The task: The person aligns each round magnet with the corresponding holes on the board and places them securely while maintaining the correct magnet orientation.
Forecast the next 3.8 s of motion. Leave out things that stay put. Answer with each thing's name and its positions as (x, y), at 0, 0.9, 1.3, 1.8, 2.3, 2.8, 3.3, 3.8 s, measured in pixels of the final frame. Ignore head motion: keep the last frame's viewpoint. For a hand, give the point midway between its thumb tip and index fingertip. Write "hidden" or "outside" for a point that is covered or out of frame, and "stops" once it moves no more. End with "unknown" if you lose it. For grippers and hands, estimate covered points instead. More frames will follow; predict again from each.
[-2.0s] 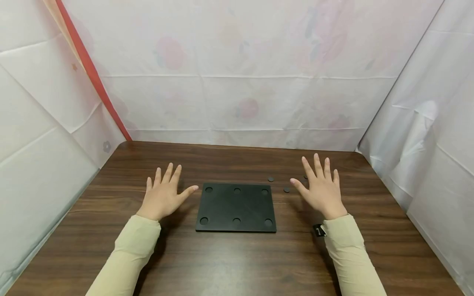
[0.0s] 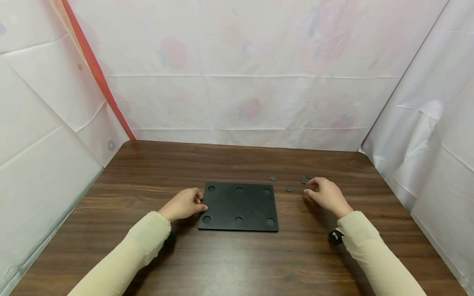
round dark gray magnet: hidden hidden (310, 196) (310, 197) (310, 196) (309, 194) (299, 186) (285, 178)
right hand: (300, 188) (302, 197) (304, 197) (307, 197) (306, 198) (304, 194) (295, 186) (282, 180)

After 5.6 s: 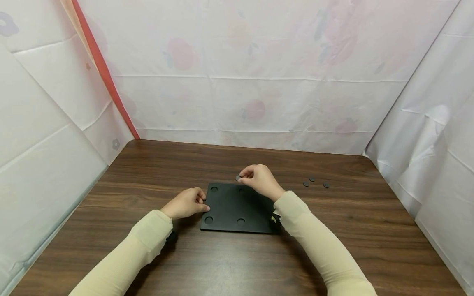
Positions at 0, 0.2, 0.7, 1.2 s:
round dark gray magnet: (238, 178) (233, 178) (224, 179) (218, 182)
right hand: (232, 180) (228, 181) (218, 181) (211, 183)

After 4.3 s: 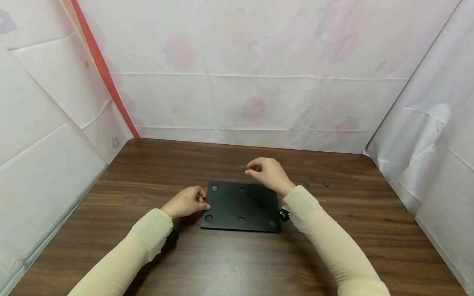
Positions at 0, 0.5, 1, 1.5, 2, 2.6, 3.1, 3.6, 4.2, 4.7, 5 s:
right hand: (239, 171) (262, 168) (273, 169) (275, 170) (275, 173) (272, 178) (271, 179) (270, 180) (271, 181) (271, 178) (266, 177)

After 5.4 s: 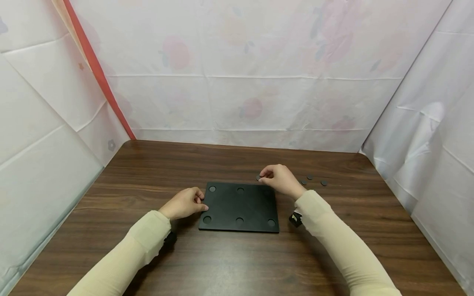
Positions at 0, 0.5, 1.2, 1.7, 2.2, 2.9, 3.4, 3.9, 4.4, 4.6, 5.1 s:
round dark gray magnet: (258, 177) (240, 185) (227, 195) (217, 204) (210, 211) (207, 217) stops
right hand: (253, 180) (235, 188) (221, 198) (211, 206) (204, 214) (200, 220) (200, 221) (200, 221) (200, 221) (199, 221) (205, 207)

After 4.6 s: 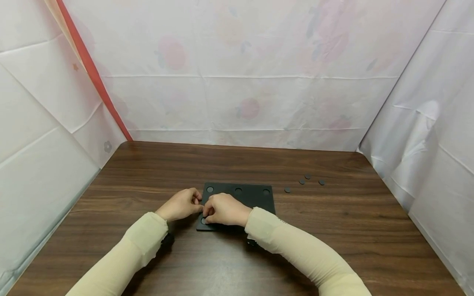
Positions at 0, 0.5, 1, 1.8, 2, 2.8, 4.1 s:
right hand: (197, 222) (203, 207) (229, 191) (270, 177) (277, 177) (289, 181) (283, 191)

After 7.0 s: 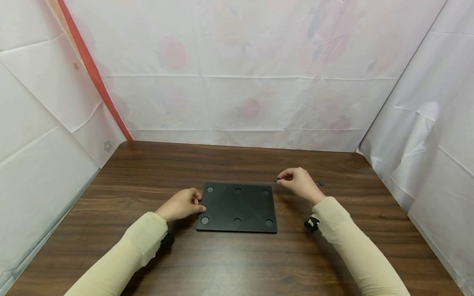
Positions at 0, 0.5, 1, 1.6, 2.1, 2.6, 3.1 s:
round dark gray magnet: (277, 180) (266, 178) (255, 178) (244, 183) (240, 186) (239, 189) (239, 190)
right hand: (272, 181) (262, 180) (250, 181) (239, 184) (234, 187) (234, 191) (232, 191)

